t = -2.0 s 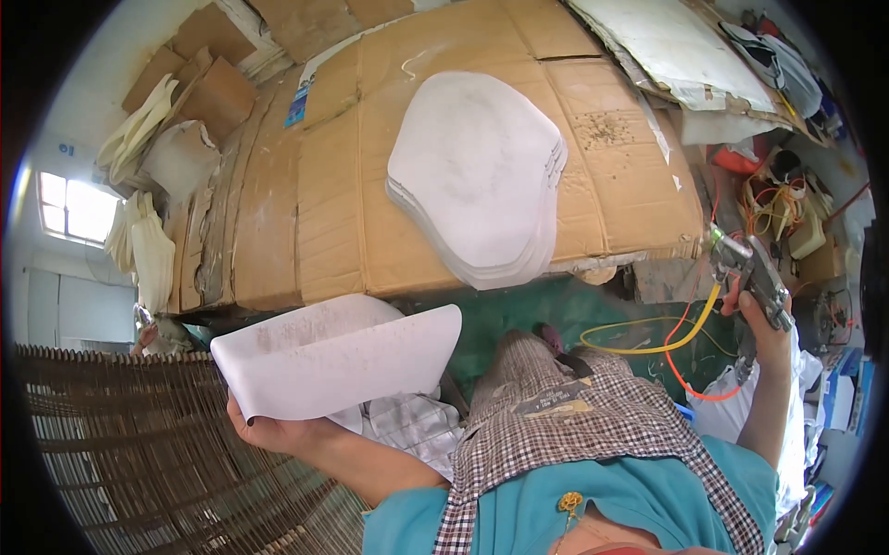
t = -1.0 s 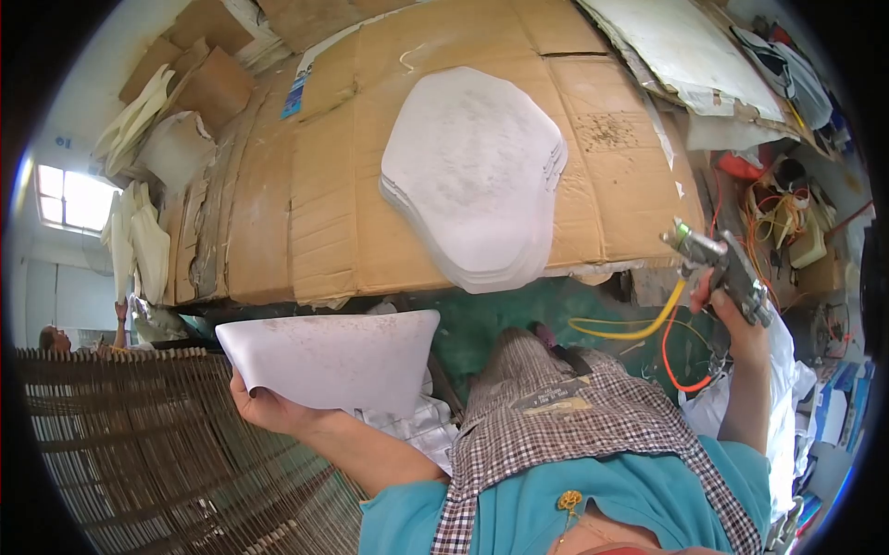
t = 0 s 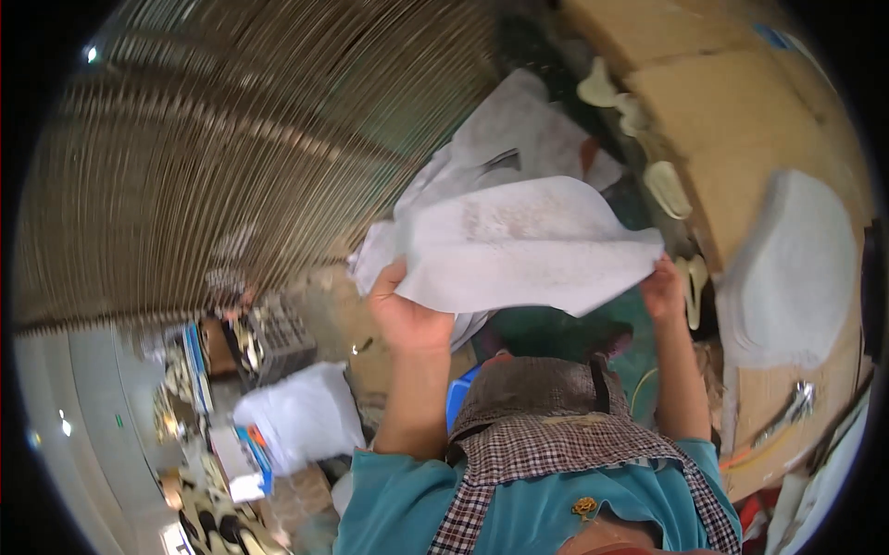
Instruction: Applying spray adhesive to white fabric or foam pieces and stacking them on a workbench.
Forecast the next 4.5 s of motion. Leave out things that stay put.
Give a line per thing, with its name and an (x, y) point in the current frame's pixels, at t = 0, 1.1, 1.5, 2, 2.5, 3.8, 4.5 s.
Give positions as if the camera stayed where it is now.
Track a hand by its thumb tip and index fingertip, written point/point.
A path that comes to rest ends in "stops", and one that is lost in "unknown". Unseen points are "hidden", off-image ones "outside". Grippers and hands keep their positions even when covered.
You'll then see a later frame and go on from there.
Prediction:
white fabric piece: (521, 250) (387, 259) stops
white fabric piece: (796, 271) (796, 271) (803, 276) (804, 279) (745, 299) (429, 301) (510, 321)
left hand: (401, 261)/(422, 232) (376, 309)/(384, 308) (576, 260)/(579, 249) (704, 339)/(710, 319) (662, 321)/(669, 302) (438, 332)/(442, 331) (662, 304)/(673, 287)
right hand: (656, 262)/(651, 243) (525, 263)/(529, 254) (744, 300)/(756, 297) (726, 299)/(731, 309) (827, 332)/(830, 337) (592, 308)/(593, 304) (779, 404)/(798, 401)

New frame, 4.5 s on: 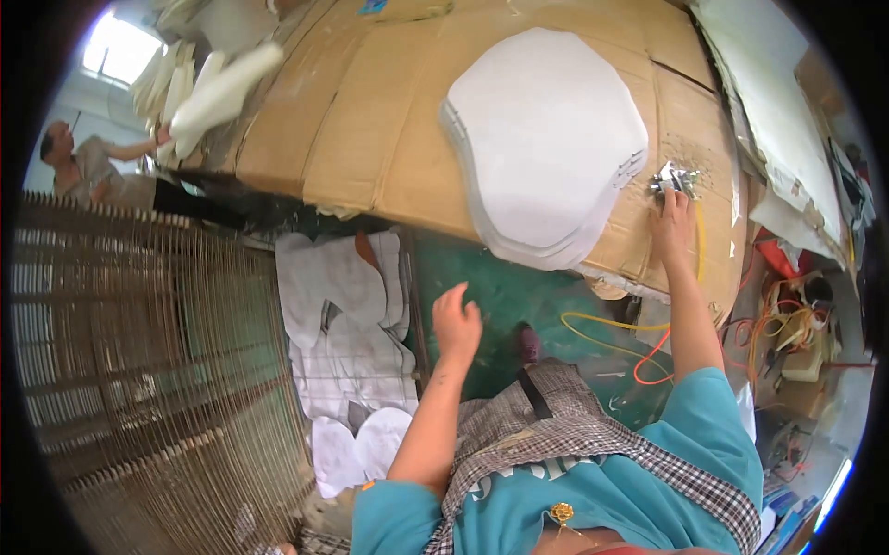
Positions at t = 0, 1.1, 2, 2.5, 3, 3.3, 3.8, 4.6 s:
metal spray gun with hoses: (674, 187) (764, 394) (780, 405) (793, 352) (799, 365) (767, 366) (795, 333) (779, 362)
white fabric piece: (546, 142) (546, 142) (546, 142) (559, 133) (558, 135) (558, 131) (560, 127) (301, 292)
left hand: (471, 306)/(463, 286) (409, 381)/(409, 380) (451, 304)/(450, 295) (476, 220)/(471, 207) (469, 210)/(463, 197) (470, 204)/(464, 192) (482, 199)/(477, 199) (200, 298)/(174, 249)
right hand: (659, 211)/(669, 185) (731, 396)/(750, 344) (748, 403)/(768, 357) (756, 355)/(764, 322) (770, 378)/(788, 330) (734, 393)/(747, 331) (762, 359)/(776, 308) (753, 386)/(759, 334)

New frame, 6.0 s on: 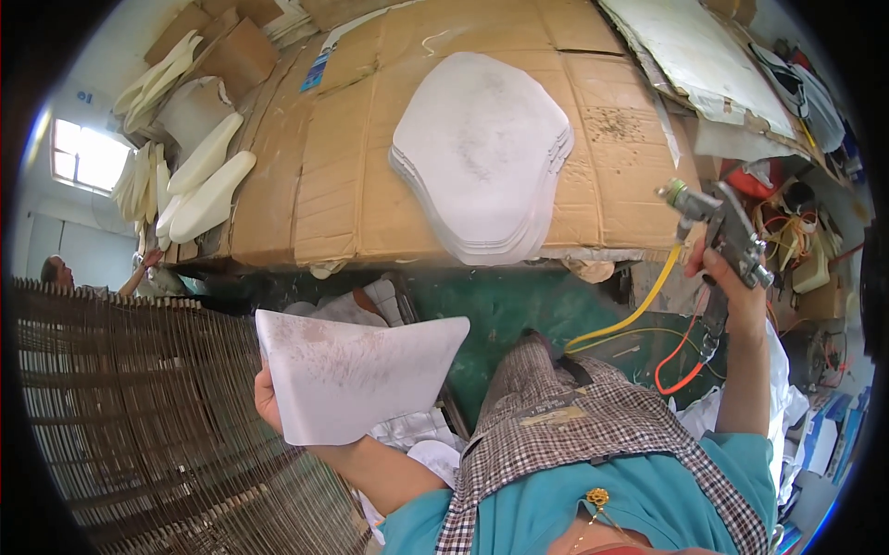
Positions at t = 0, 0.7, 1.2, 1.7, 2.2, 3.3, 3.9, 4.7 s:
metal spray gun with hoses: (724, 229) (733, 287) (686, 146) (591, 162) stops
white fabric piece: (350, 372) (365, 335) (355, 368) (363, 480) (401, 476) (345, 428) stops
white fabric piece: (481, 148) (481, 148) (481, 148) (481, 148) (481, 148) (481, 148) (479, 155) (490, 213)
left hand: (272, 367)/(291, 331) (277, 352)/(299, 321) (297, 365)/(307, 346) (333, 513)/(322, 488) (353, 532)/(347, 521) (403, 443)/(402, 439) (477, 300)/(477, 290) (472, 323)/(467, 311)
right hand: (705, 260)/(699, 242) (721, 313)/(719, 252) (669, 167)/(668, 149) (464, 317)/(464, 295) (420, 407)/(418, 412) (441, 264)/(435, 252) (488, 228)/(491, 226) (544, 115)/(549, 116)

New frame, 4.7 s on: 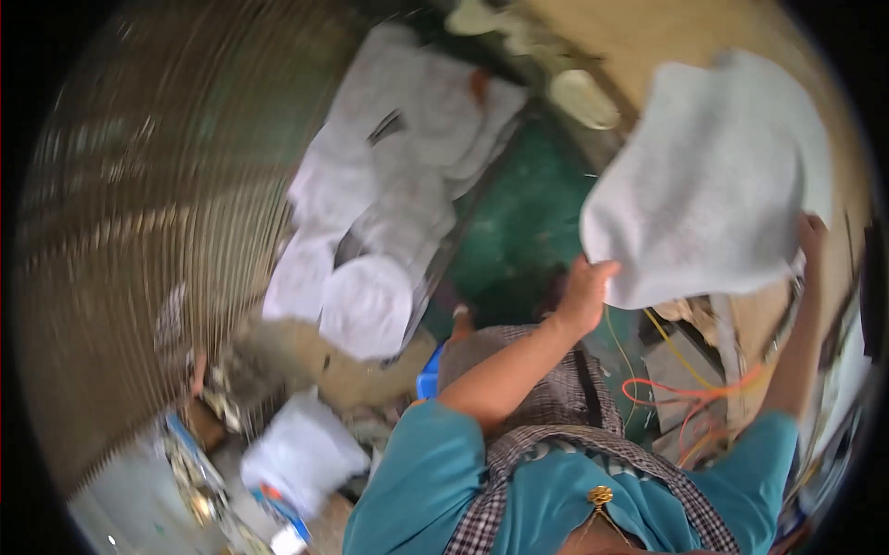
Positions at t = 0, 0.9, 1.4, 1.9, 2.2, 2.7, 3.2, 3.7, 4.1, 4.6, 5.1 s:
metal spray gun with hoses: (790, 292) (790, 292) (790, 292) (790, 292) (790, 292) (786, 278) (780, 445) (782, 490) (783, 500) (790, 485) (768, 500)
white fabric piece: (699, 194) (392, 218) (396, 201) stops
left hand: (612, 267)/(615, 247) (392, 294)/(391, 286) (341, 271)/(342, 264) (205, 286)/(213, 273) (445, 323)/(450, 320) (465, 249)/(465, 243) (470, 251)/(471, 246) (487, 237)/(489, 234) (478, 240)/(481, 238) (549, 225)/(549, 221) (644, 180)/(643, 170)
right hand: (800, 214)/(798, 216) (409, 153)/(410, 151) (504, 221)/(506, 222) (570, 248)/(570, 240) (694, 256)/(699, 236) (778, 297)/(798, 280) (769, 447)/(791, 432) (772, 489)/(791, 468) (769, 503)/(790, 479) (777, 490)/(783, 474) (755, 509)/(779, 475)

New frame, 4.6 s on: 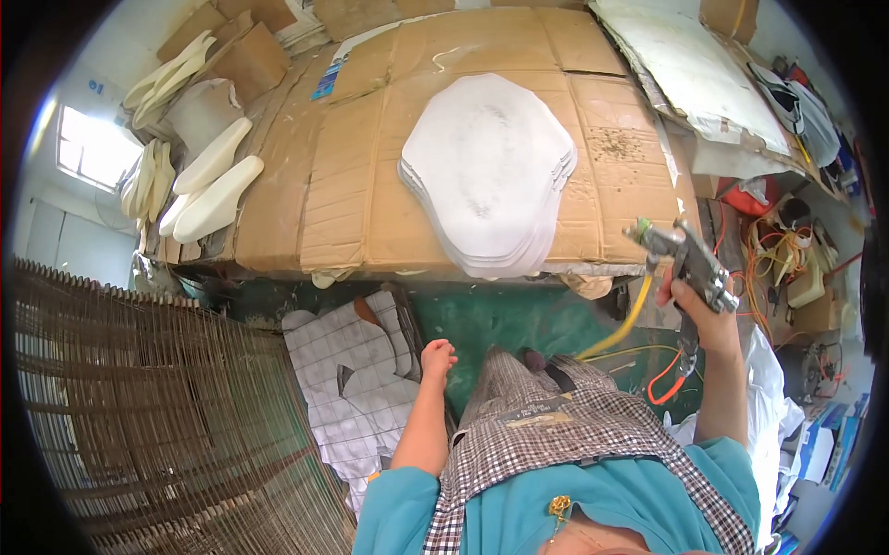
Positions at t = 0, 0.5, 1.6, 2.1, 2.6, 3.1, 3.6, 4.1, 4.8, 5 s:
metal spray gun with hoses: (690, 261) (699, 291) (713, 250) (725, 252) (736, 262) (728, 311) (712, 344) (706, 247) (732, 287) (701, 223)
white fabric piece: (488, 166) (488, 166) (485, 160) (486, 167) (321, 351) (326, 369) (360, 355) (356, 381) (374, 351) (373, 358)
left hand: (447, 345)/(448, 342) (450, 274)/(447, 268) (454, 236)/(450, 234) (428, 240)/(420, 216) (242, 365)/(249, 335) (249, 390)/(257, 366) (263, 381)/(280, 357) (281, 384)/(299, 351) (293, 365)/(312, 337) (295, 365)/(307, 345)
right hand: (675, 285)/(672, 270) (686, 315)/(682, 271) (699, 269)/(699, 232) (721, 270)/(710, 237) (723, 280)/(719, 267) (710, 329)/(714, 287) (697, 377)/(703, 320) (690, 269)/(683, 268) (715, 309)/(714, 292) (688, 243)/(686, 237)

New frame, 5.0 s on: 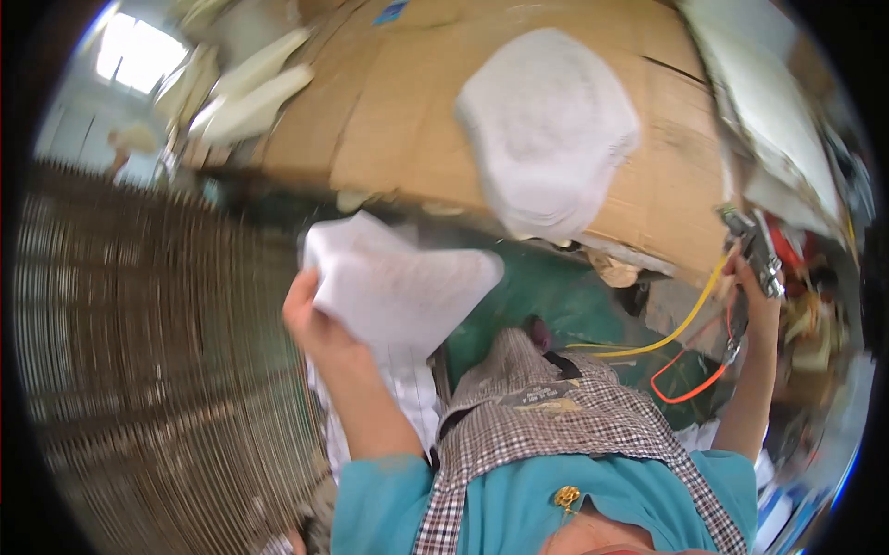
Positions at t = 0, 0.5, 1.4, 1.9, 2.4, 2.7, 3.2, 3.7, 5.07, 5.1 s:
metal spray gun with hoses: (754, 247) (673, 169) stops
white fabric piece: (393, 284) (379, 322) (342, 266) (329, 275) stops
white fabric piece: (547, 125) (547, 125) (547, 125) (547, 125) (551, 119) (551, 118) (539, 147) (425, 242) (367, 257) (367, 257)
left hand: (315, 271)/(333, 252) (254, 369)/(263, 342) (302, 356)/(304, 359) (379, 296)/(379, 292) (532, 230)/(525, 224) (528, 228)/(515, 221) (494, 247)/(487, 237) (424, 361)/(421, 351) (407, 314)/(401, 310) (400, 307)/(394, 302)
right hand: (740, 259)/(738, 254) (490, 278)/(483, 299) (337, 225)/(343, 213) (448, 196)/(444, 186) (544, 195)/(549, 188) (542, 195)/(545, 190) (607, 101)/(620, 89) (474, 143)/(471, 140) (491, 201)/(485, 192) (519, 181)/(514, 170)

